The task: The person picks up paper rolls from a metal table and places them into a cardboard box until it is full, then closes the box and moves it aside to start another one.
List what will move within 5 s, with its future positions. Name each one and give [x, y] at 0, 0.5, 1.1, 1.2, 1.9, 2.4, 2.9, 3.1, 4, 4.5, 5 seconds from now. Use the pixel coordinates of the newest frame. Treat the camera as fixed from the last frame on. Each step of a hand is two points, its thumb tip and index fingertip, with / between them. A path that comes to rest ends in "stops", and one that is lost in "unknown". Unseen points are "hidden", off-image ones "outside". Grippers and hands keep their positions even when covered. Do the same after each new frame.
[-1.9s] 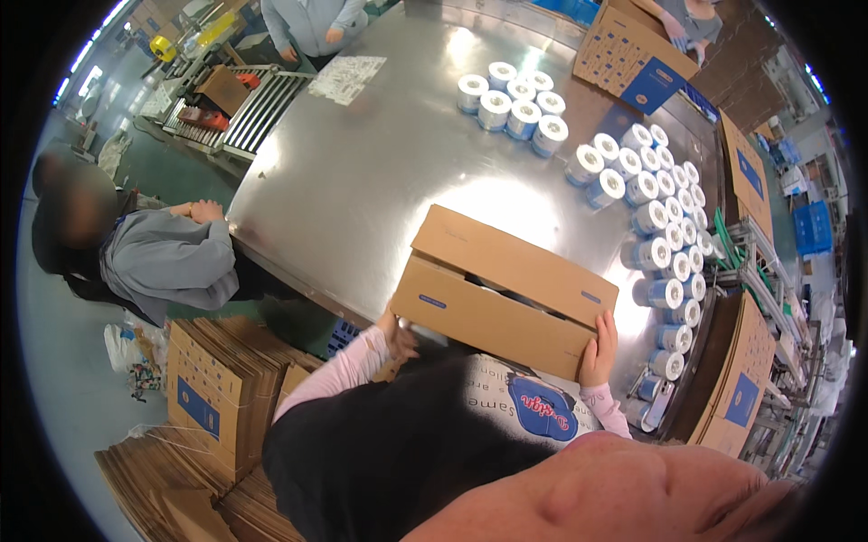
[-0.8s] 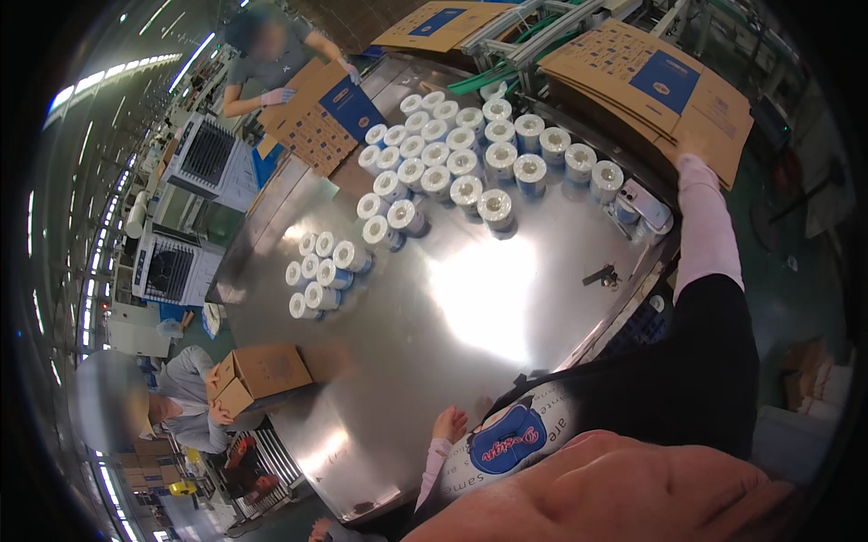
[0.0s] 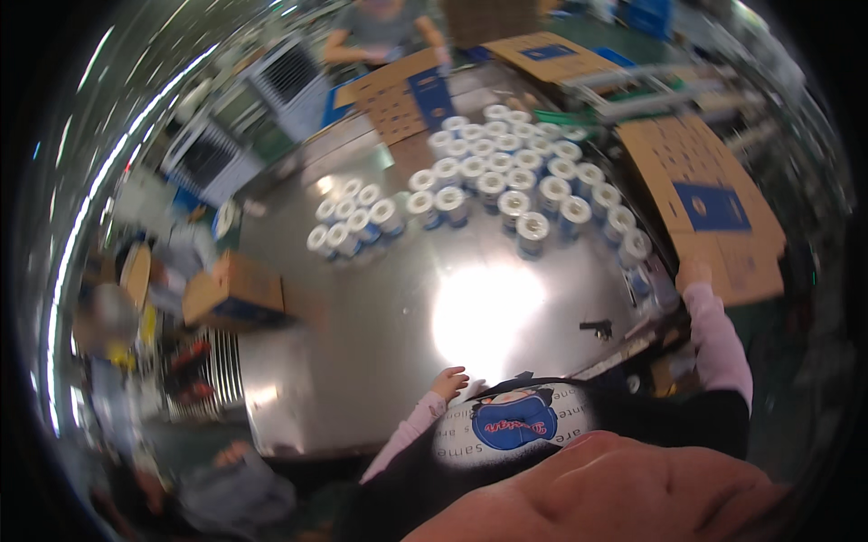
brown cardboard box with blue label: [703, 203] [492, 140] [238, 379] [245, 375] [263, 266] [346, 238] [351, 309] [377, 340] [330, 422] [400, 365] [398, 380]
cluster of wrapped paper rolls: [353, 220] [353, 220] [353, 220] [353, 220] [359, 204] [430, 167] [403, 183] [403, 183] hidden hidden hidden
left hand: [467, 373]/[467, 366] [537, 350]/[512, 291] [361, 385]/[354, 378] [350, 389]/[352, 388] [279, 308]/[279, 304] [379, 281]/[377, 276] [475, 383]/[473, 352] [447, 345]/[426, 307] [294, 335]/[276, 292] [418, 406]/[385, 383] [351, 316]/[335, 307]
right hand: [689, 268]/[690, 265] [625, 140]/[610, 132] [364, 346]/[364, 341] [390, 351]/[395, 339] [367, 286]/[366, 295] [483, 285]/[480, 294] [416, 254]/[428, 223] [468, 274]/[462, 253] [531, 281]/[507, 281] [500, 291]/[503, 289] [523, 331]/[501, 296]

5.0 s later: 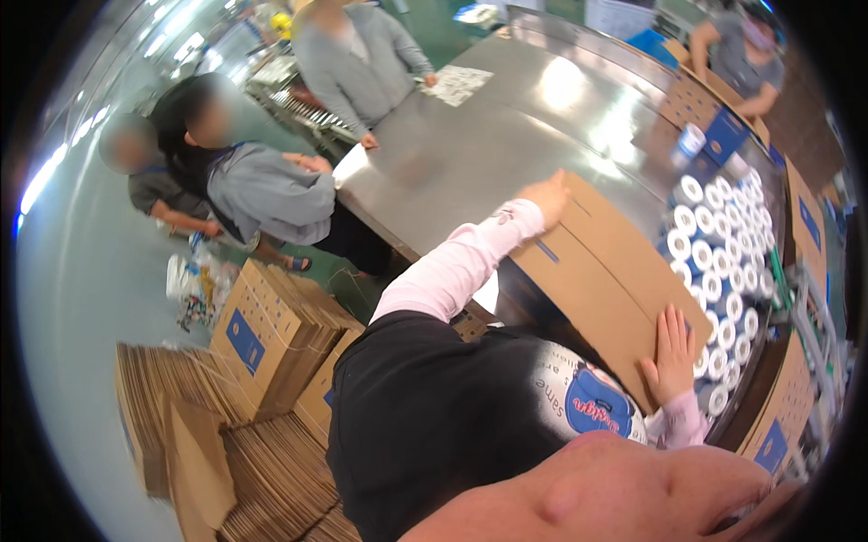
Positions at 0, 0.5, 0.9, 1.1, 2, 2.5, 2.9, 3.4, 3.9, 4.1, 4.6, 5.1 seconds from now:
brown cardboard box with blue label: [610, 285] [642, 303] [576, 264] [628, 295] [600, 295] [602, 332] [606, 309] stops
pair of wrapped paper rolls: hidden hidden hidden hidden hidden [643, 286] [656, 280] [685, 216] [601, 327] [606, 326] [596, 321] [596, 321]
pair of wrapped paper rolls: hidden hidden hidden hidden hidden [702, 325] [694, 337] [725, 335] [631, 347] [624, 341] stops
pair of wrapped paper rolls: hidden hidden hidden hidden hidden hidden [693, 300] [693, 300] [687, 295] [685, 294] [680, 290] [737, 257]
left hand: [575, 187]/[564, 164] [536, 254]/[544, 256] [642, 254]/[642, 248] [612, 244]/[626, 215] [593, 194]/[582, 191] [620, 277]/[631, 278] [653, 287]/[657, 287] [693, 248]/[705, 226] [597, 339]/[605, 334] [609, 357]/[612, 357] [680, 295]/[680, 296] [732, 249]/[736, 246]
right hand: [657, 349]/[676, 313] [706, 370]/[694, 363] [709, 320]/[700, 305] [706, 334]/[729, 307] [704, 301]/[712, 308] [642, 307]/[642, 308] [692, 346]/[698, 334] [722, 341]/[721, 334] [632, 357]/[630, 338] [673, 328]/[687, 302] [692, 376]/[704, 360] [706, 369]/[707, 370]

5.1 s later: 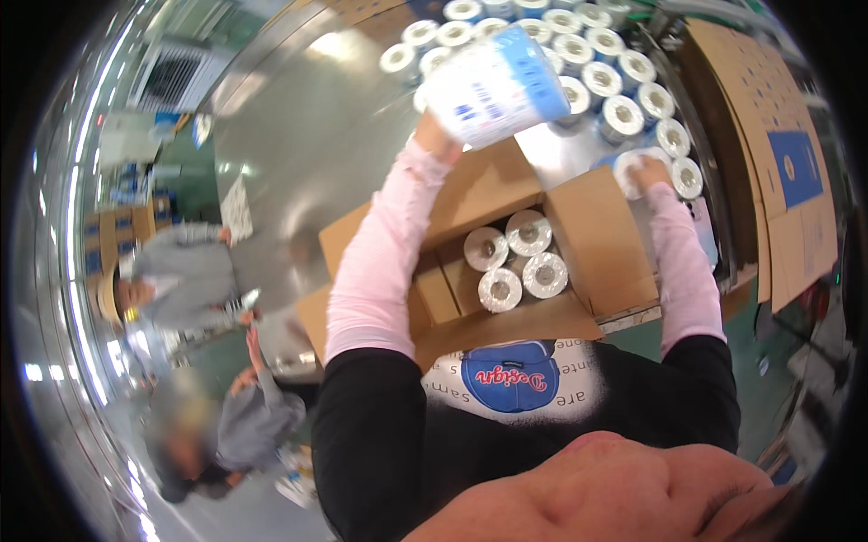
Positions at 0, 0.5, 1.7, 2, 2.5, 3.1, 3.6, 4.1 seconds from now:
pair of wrapped paper rolls: [491, 88] [372, 347] [396, 315] [396, 315] [396, 315] hidden hidden hidden
pair of wrapped paper rolls: [637, 172] [453, 309] [433, 297] [433, 297] [433, 297] hidden hidden hidden
pair of wrapped paper rolls: hidden hidden [461, 140] [461, 139] [319, 238] [375, 333] [429, 308] [429, 308]
pair of wrapped paper rolls: hidden hidden [581, 94] [563, 113] [559, 95] [409, 320] hidden hidden
pair of wrapped paper rolls: hidden hidden hidden hidden hidden [471, 120] [472, 91] [468, 134]
pair of wrapped paper rolls: hidden hidden hidden hidden hidden [595, 135] [626, 104] [580, 149]
left hand: [470, 96]/[475, 79] [371, 361]/[370, 339] [456, 155]/[456, 144] [465, 159]/[467, 146] [343, 253]/[338, 213] [397, 316]/[407, 293] [481, 104]/[472, 85] [461, 132]/[451, 124]
right hand: [632, 163]/[637, 157] [463, 323]/[446, 313] [589, 102]/[592, 81] [551, 124]/[558, 106] [587, 102]/[568, 95] [423, 307]/[394, 286] [617, 115]/[619, 93] [577, 159]/[579, 145]

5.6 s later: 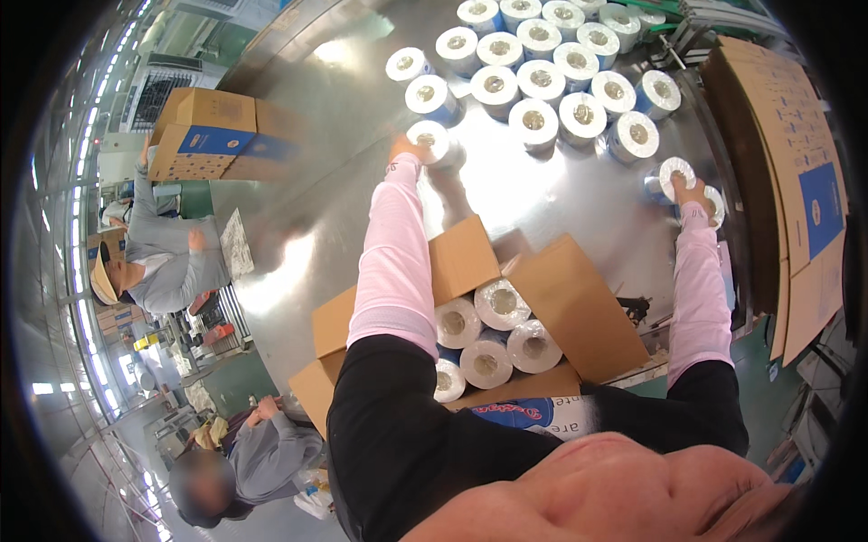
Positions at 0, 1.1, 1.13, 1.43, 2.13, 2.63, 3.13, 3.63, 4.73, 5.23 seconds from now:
brown cardboard box with blue label: [468, 332] [468, 332] [468, 332] [468, 332] [468, 332] [468, 332] [468, 332] [458, 349] [410, 393] [246, 391]
pair of wrapped paper rolls: [423, 144] [355, 384] [363, 390] [377, 371] [361, 364] [361, 364] [361, 364] [361, 364] hidden hidden
pair of wrapped paper rolls: [689, 192] [524, 270] [483, 308] [423, 359] [400, 346] [400, 346] [400, 346] [400, 346] hidden hidden
pair of wrapped paper rolls: hidden hidden hidden hidden [531, 152] [487, 154] [447, 358] [479, 378] hidden hidden
pair of wrapped paper rolls: hidden hidden hidden hidden [621, 120] [575, 207] [583, 254] [542, 377] hidden hidden
left hand: [441, 136]/[423, 127] [328, 390]/[332, 372] [335, 399]/[336, 382] [378, 387]/[379, 367] [555, 176]/[527, 153] [483, 151]/[471, 139] [425, 380]/[431, 356] [328, 358]/[299, 348] [414, 342]/[388, 309] [355, 335]/[335, 303]
right hand: [682, 182]/[705, 185] [490, 305]/[462, 274] [461, 335]/[432, 307] [423, 387]/[389, 365] [631, 131]/[633, 111] [572, 211]/[577, 195] [580, 268]/[554, 243] [572, 371]/[562, 346] [567, 355]/[566, 324] [416, 364]/[412, 340]

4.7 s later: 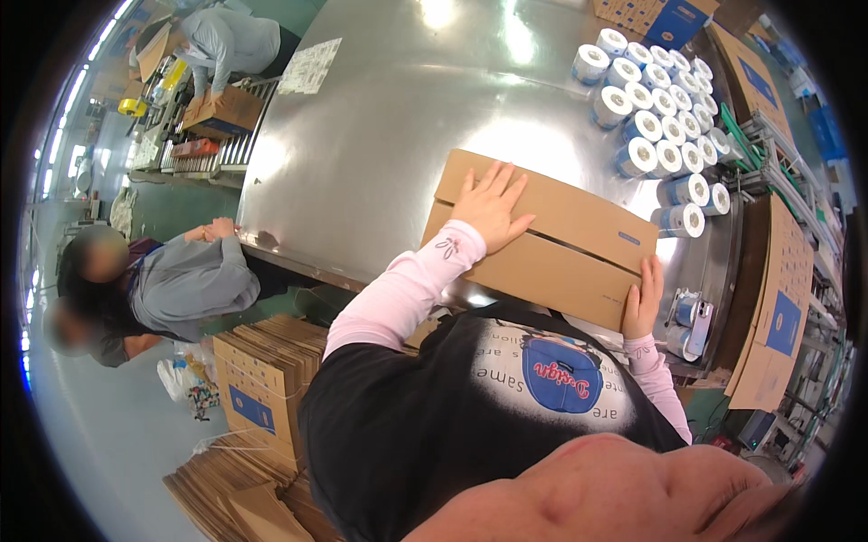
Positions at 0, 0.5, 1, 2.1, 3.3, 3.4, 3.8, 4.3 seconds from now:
brown cardboard box with blue label: [542, 241] [349, 133] [309, 64] stops
brown cardboard box with blue label: [776, 305] [776, 305] [776, 305] [797, 316] [557, 223] [548, 201] [568, 210] [540, 217]
left hand: [527, 214]/[519, 175] [451, 184]/[463, 142] [453, 214]/[448, 204] [527, 281]/[530, 267] [389, 142]/[410, 69] [397, 153]/[435, 88] [511, 242]/[470, 208] [457, 132]/[442, 119]
right hand: [633, 287]/[645, 261] [526, 231]/[519, 215] [549, 280]/[546, 266] [773, 385]/[782, 367] [705, 306]/[684, 287] [706, 262]/[686, 248] [620, 231]/[613, 224] [612, 296]/[629, 246]

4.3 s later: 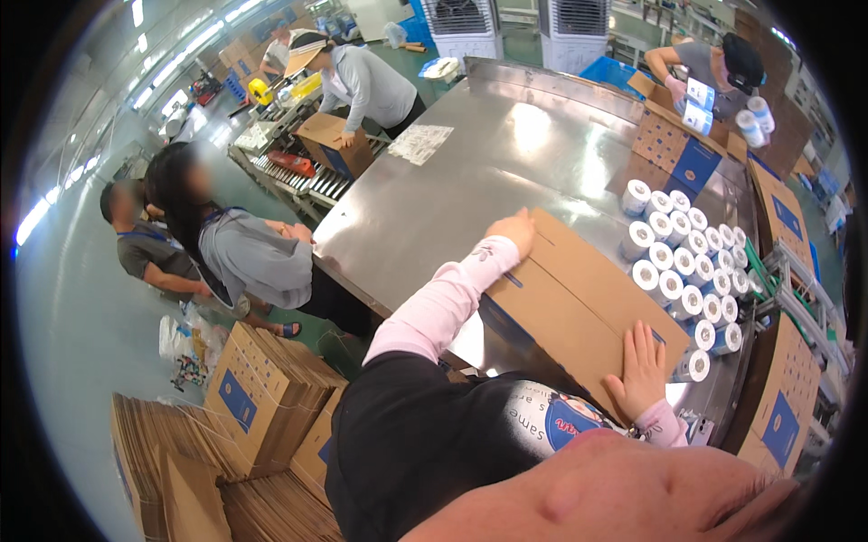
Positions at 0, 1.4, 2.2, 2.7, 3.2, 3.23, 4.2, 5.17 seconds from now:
brown cardboard box with blue label: [576, 305] [540, 306] [568, 337] [579, 355] [594, 346] stops
pair of wrapped paper rolls: hidden hidden hidden hidden [640, 282] [640, 281] [601, 332] [605, 353]
pair of wrapped paper rolls: hidden hidden hidden hidden [676, 319] [674, 318] [651, 358] [635, 371]
pair of wrapped paper rolls: hidden hidden hidden hidden hidden hidden [666, 244] [641, 241]
pair of wrapped paper rolls: hidden hidden hidden hidden hidden hidden [720, 355] [695, 372]
left hand: [533, 218]/[525, 208] [437, 223]/[434, 232] [542, 236]/[527, 246] [607, 306]/[616, 290] [642, 294]/[645, 293] [643, 295]/[647, 296] [590, 340]/[601, 331] [629, 258]/[634, 243]
right hand: [623, 370]/[644, 328] [655, 340]/[667, 313] [665, 304]/[681, 309] [615, 333]/[619, 332] [677, 323]/[675, 312] [675, 321]/[673, 310] [660, 369]/[658, 355] [686, 384]/[685, 374]

